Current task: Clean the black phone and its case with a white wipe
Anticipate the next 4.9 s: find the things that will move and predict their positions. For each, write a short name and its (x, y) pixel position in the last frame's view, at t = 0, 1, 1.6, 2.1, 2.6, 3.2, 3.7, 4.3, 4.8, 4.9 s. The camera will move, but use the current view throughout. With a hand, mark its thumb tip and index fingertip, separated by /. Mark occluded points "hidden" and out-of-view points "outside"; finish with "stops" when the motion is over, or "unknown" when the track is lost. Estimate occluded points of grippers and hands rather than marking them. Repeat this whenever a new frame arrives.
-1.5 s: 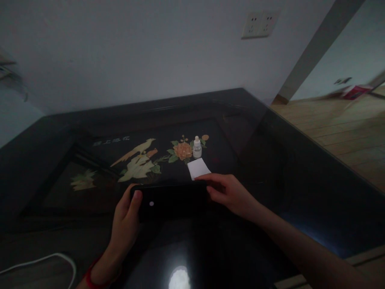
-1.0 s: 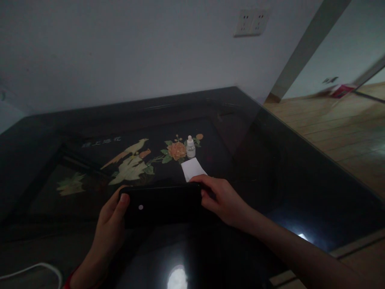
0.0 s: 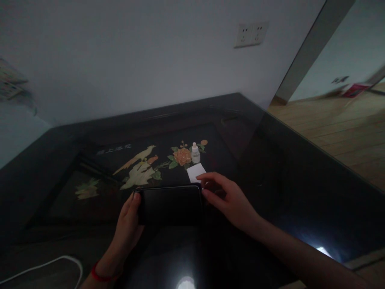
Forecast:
black smartphone: (169, 206) (169, 208) (156, 201) (160, 175) (169, 188) (176, 188) (179, 188) stops
black phone case: (169, 206) (167, 210) (148, 192) (143, 188) (149, 186) (151, 187) (146, 186) stops
left hand: (141, 192)/(146, 192) (161, 203)/(179, 200) (145, 196)/(146, 186) (131, 184)/(128, 172) (136, 185)/(134, 175) (137, 186)/(135, 175) (195, 157)/(189, 149) (195, 155)/(192, 154) stops
right hand: (204, 192)/(196, 183) (179, 180)/(179, 173) (150, 192)/(160, 166) (152, 177)/(156, 157) (159, 165)/(164, 157) (162, 162)/(166, 154) (192, 146)/(195, 141) (191, 145)/(189, 145) stops

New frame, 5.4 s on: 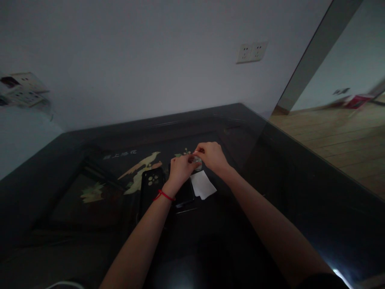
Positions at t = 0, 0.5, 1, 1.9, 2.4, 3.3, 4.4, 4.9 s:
black phone case: (150, 191) (150, 191) (150, 191) (150, 191) (150, 191) (153, 193) (193, 235) (192, 238)
white wipe: (203, 185) (203, 185) (203, 185) (203, 185) (203, 185) (197, 179) (198, 204) (195, 204)
white dropper cap: (196, 153) (208, 142) (196, 168) (195, 154) (196, 154) stops
left hand: (199, 162)/(195, 161) (200, 163)/(197, 161) (200, 163)/(196, 162) (201, 161)/(196, 160) (199, 164)/(195, 159) (150, 182)/(143, 176) (187, 218)/(190, 201) (187, 220)/(195, 206)
right hand: (195, 153)/(194, 154) (208, 142)/(204, 141) (201, 168)/(200, 170) (196, 154)/(197, 154) (194, 154)/(201, 152) (199, 179)/(201, 172) (204, 204)/(196, 205) (202, 205)/(190, 197)

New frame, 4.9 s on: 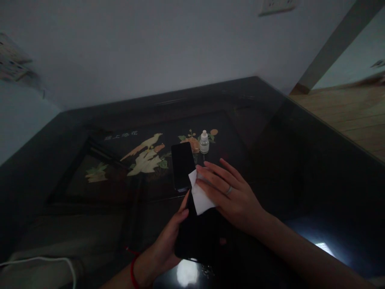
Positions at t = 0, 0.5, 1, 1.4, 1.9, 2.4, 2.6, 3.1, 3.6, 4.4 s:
black phone case: (197, 223) (199, 220) (198, 221) (197, 221) (198, 220) (198, 216) (197, 209) (192, 199) (187, 198) (178, 192)
white wipe: (202, 193) (205, 183) (207, 182) (203, 187) (203, 188) (199, 201) (194, 211) (185, 250) (190, 254) (202, 230)
left hand: (192, 208)/(201, 192) (188, 206)/(212, 203) (186, 206)/(212, 206) (185, 205)/(212, 209) (186, 206)/(210, 206) (187, 205)/(204, 199) (184, 200)/(198, 203) (173, 190)/(202, 194) (170, 187)/(199, 192) (166, 183)/(190, 183)
right hand: (210, 193)/(196, 184) (217, 191)/(201, 176) (213, 195)/(199, 182) (211, 196)/(199, 186) (208, 196)/(199, 187) (205, 208)/(193, 199) (201, 218)/(189, 209) (189, 253)/(179, 243) (193, 255)/(188, 252) (205, 228)/(196, 227)

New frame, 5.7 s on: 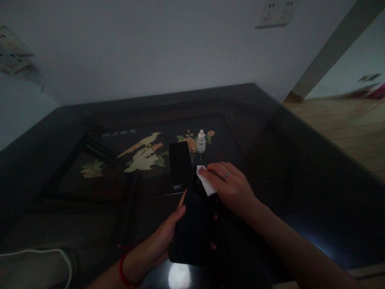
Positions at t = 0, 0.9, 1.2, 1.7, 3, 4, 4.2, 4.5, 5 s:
black phone case: (193, 218) (174, 204) (166, 207) (169, 216) (192, 216) (198, 221) (201, 227) (189, 211) (183, 205)
white wipe: (206, 181) (198, 203) (199, 204) (212, 200) (212, 199) (212, 191) (211, 199) (200, 215) (199, 244)
left hand: (185, 204)/(207, 206) (189, 229)/(161, 179) (189, 237)/(173, 183) (188, 249)/(179, 192) (201, 271)/(181, 200) (195, 238)/(175, 185) (201, 254)/(178, 189) (178, 234)/(170, 182) (164, 206)/(168, 177)
right hand: (209, 176)/(201, 171) (206, 207)/(189, 203) (205, 207)/(193, 210) (205, 199)/(202, 202) (213, 195)/(194, 189) (202, 190)/(198, 190) (197, 199)/(194, 194) (189, 218)/(183, 213) (203, 245)/(183, 261)

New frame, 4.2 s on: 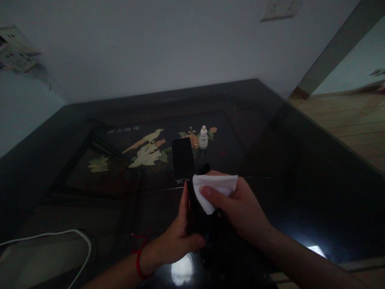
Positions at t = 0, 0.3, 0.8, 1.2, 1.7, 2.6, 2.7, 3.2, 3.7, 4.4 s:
black phone case: (203, 217) (192, 203) (186, 197) (188, 197) (202, 217) (184, 197) (190, 207) (193, 215) (191, 209) (192, 201)
white wipe: (213, 190) (202, 205) (201, 232) (209, 230) (216, 186) (208, 216) (216, 183) (211, 177) (198, 203) (181, 263)
left hand: (203, 240)/(181, 182) (181, 222)/(173, 175) (168, 197)/(171, 171) (171, 191)/(176, 169) (196, 237)/(188, 179) (172, 188)/(197, 187) (177, 191)/(203, 195) (182, 192)/(212, 205) (181, 191)/(197, 200) (179, 187)/(202, 196)
right hand: (200, 189)/(196, 186) (192, 207)/(186, 203) (205, 234)/(186, 246) (209, 224)/(199, 234) (202, 188)/(197, 180) (206, 211)/(194, 214) (210, 188)/(198, 185) (214, 171)/(204, 168) (198, 198)/(190, 192) (187, 228)/(178, 219)

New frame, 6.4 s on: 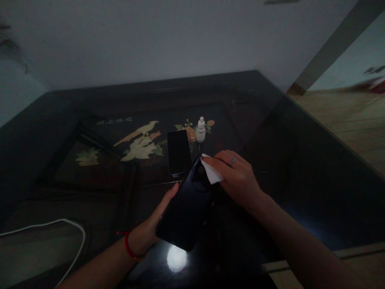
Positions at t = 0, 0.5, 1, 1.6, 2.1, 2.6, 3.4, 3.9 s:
black phone case: (187, 203) (182, 194) (185, 197) (189, 207) (190, 198) (189, 199) (188, 202) hidden
white wipe: (212, 169) (215, 169) (214, 170) (210, 178) (182, 232) (188, 210) (200, 186) (184, 257)
left hand: (178, 185)/(200, 195) (173, 183)/(195, 187) (174, 184)/(193, 191) (176, 189)/(199, 200) (175, 186)/(193, 195) (176, 184)/(191, 187) (174, 184)/(195, 191) unknown
right hand: (213, 165)/(203, 162) (217, 163)/(206, 160) (220, 167)/(207, 161) (211, 175)/(197, 169) (188, 210)/(179, 204) (186, 206)/(178, 201) (202, 181)/(190, 176) (178, 230)/(174, 227)

